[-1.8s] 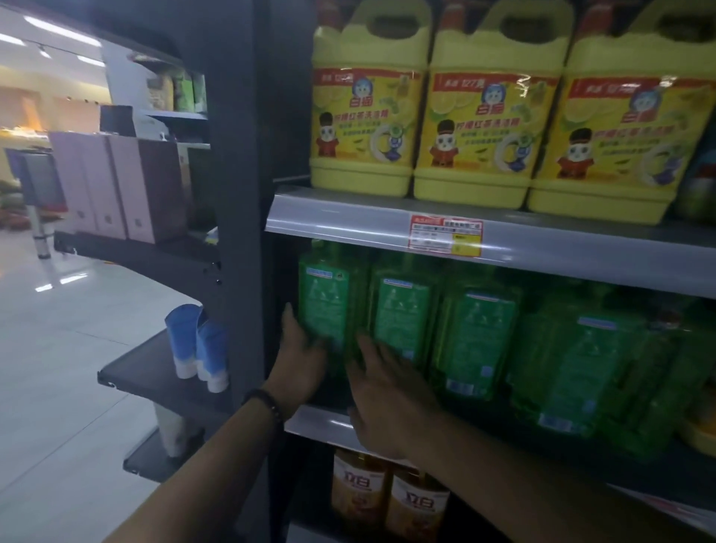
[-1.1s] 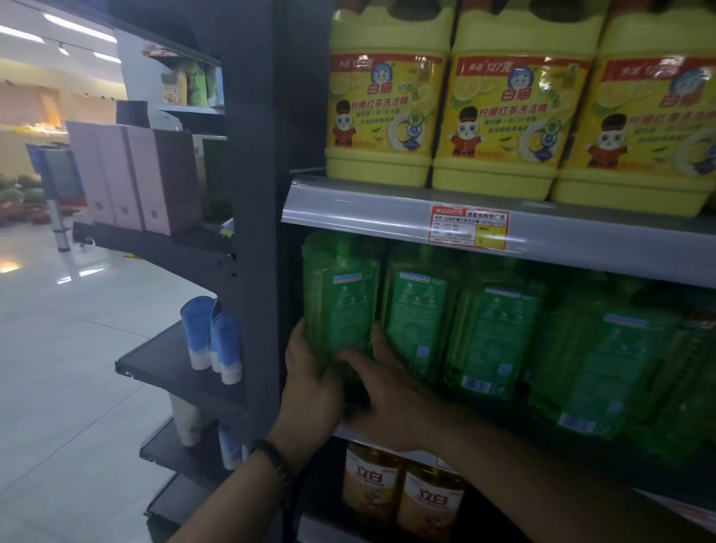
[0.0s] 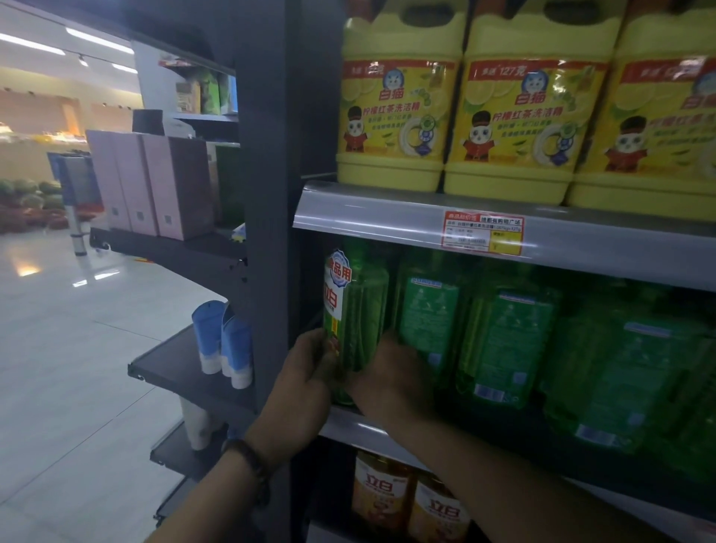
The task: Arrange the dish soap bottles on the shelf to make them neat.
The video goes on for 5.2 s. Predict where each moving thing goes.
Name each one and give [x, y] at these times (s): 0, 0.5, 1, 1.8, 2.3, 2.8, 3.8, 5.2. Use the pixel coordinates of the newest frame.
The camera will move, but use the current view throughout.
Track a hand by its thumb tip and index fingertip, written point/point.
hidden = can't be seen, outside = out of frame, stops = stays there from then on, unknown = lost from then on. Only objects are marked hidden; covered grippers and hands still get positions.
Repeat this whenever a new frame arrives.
green dish soap bottle: [356, 316] [357, 316] [355, 304] [359, 299] [361, 306] stops
left hand: [332, 350]/[341, 335] [348, 344]/[348, 322] [341, 352]/[360, 338] [371, 358]/[381, 336] [420, 359]/[424, 318] [404, 389]/[407, 341] [390, 376]/[407, 354] [409, 403]/[400, 325]
right hand: [324, 360]/[371, 349] [352, 410]/[372, 348] [376, 389]/[382, 328] [398, 382]/[407, 342] [430, 399]/[462, 336] [429, 409]/[450, 330] [432, 368]/[444, 354] [435, 414]/[448, 330]

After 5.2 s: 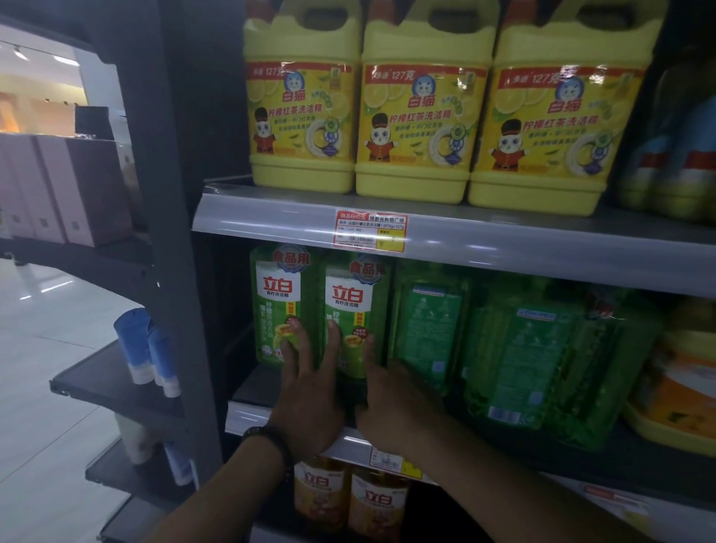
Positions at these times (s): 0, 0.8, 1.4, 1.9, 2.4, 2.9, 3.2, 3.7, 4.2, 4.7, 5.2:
green dish soap bottle: [428, 327] [427, 328] [432, 349] [418, 352] [434, 352] [425, 342] stops
green dish soap bottle: [517, 355] [517, 355] [517, 355] [517, 355] [517, 355] [517, 355] [517, 355] [517, 355] [522, 358] [533, 357] [537, 361]
left hand: [336, 399]/[325, 324] [408, 382]/[417, 332] [423, 398]/[421, 349] [448, 391]/[396, 360] [455, 389]/[415, 359] [403, 370]/[392, 368] [387, 385]/[400, 378] [398, 383]/[413, 374] [495, 380]/[497, 349] [543, 393]/[539, 342] [517, 436]/[580, 404]
right hand: [355, 408]/[369, 326] [427, 387]/[446, 344] [459, 433]/[457, 369] [440, 441]/[433, 383] [465, 465]/[446, 391] [423, 447]/[435, 370] [413, 430]/[430, 363] [428, 408]/[420, 362] [542, 428]/[543, 391] [512, 425]/[521, 381] [506, 434]/[527, 390]

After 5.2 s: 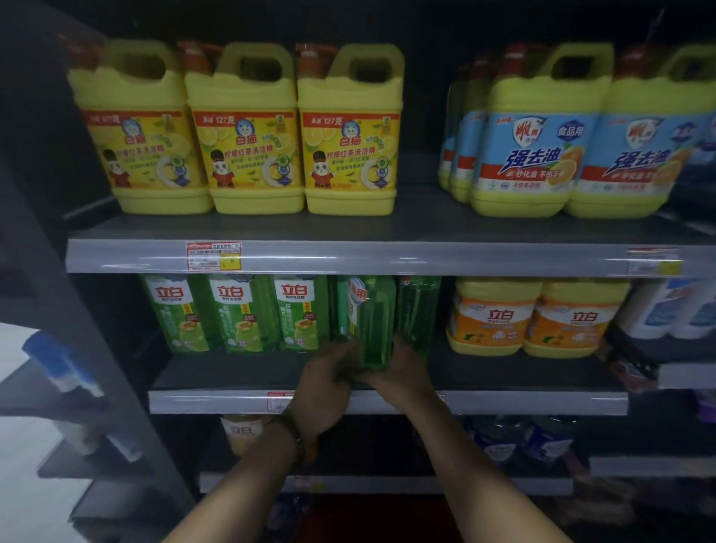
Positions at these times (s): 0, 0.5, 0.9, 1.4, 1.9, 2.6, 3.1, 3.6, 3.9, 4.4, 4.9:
green dish soap bottle: [365, 321] [365, 326] [354, 330] [274, 332] [188, 330] [164, 329] [157, 330] stops
left hand: [344, 375]/[377, 348] [352, 351]/[359, 317] [337, 362]/[339, 328] [264, 373]/[245, 330] [195, 372]/[160, 332] [169, 392]/[145, 355] [220, 383]/[226, 354] [378, 348]/[383, 320] [405, 313]/[414, 300] [400, 327]/[409, 319] [413, 343]/[403, 316]
right hand: [347, 373]/[372, 339] [344, 361]/[372, 346] [364, 371]/[379, 381] [291, 371]/[301, 375] [231, 380]/[234, 384] [210, 373]/[210, 376] [256, 361]/[274, 349] [429, 352]/[444, 336] [405, 346]/[437, 315] [396, 339]/[415, 323] [422, 347]/[427, 335]

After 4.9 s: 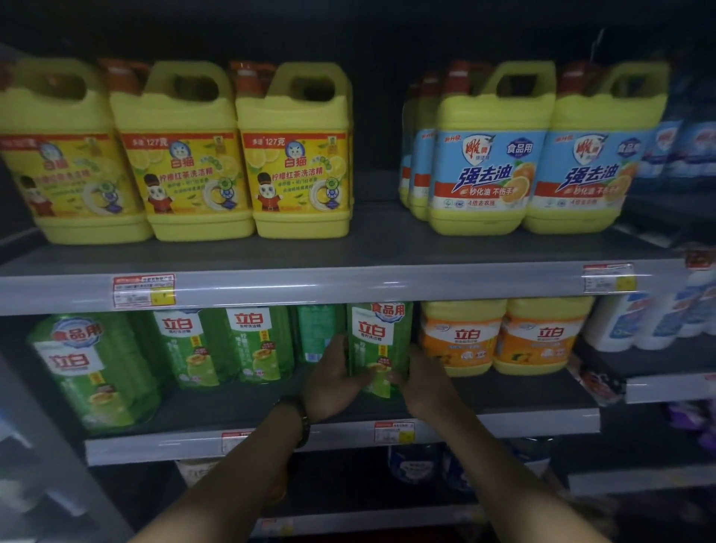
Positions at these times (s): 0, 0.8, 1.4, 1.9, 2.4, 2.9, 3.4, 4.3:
green dish soap bottle: [379, 344] [301, 357] [204, 368] [177, 365] [171, 367] stops
green dish soap bottle: [320, 331] [320, 331] [320, 331] [320, 331] [320, 331] [320, 331] [322, 336] [358, 345]
left hand: [376, 371]/[366, 341] [297, 405]/[287, 358] [183, 430]/[166, 360] [172, 428]/[136, 377] [180, 437]/[139, 390] [302, 436]/[314, 398] [305, 427]/[323, 387] [367, 393]/[351, 356]
right hand: [388, 373]/[394, 359] [308, 387]/[321, 381] [222, 398]/[236, 378] [195, 404]/[208, 385] [208, 398]/[217, 378] [330, 376]/[352, 354] [322, 356]/[334, 339] [353, 386]/[377, 377]

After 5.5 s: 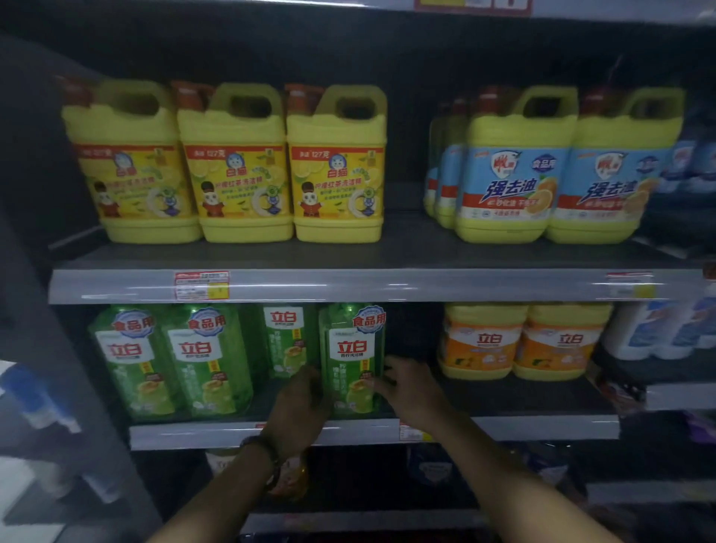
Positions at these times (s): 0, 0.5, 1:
green dish soap bottle: [352, 357] [299, 357] [277, 356]
left hand: [334, 390]/[325, 390] [282, 408]/[289, 387] [268, 421]/[267, 403]
right hand: [364, 378]/[368, 364] [304, 387]/[314, 371] [287, 385]/[299, 374]

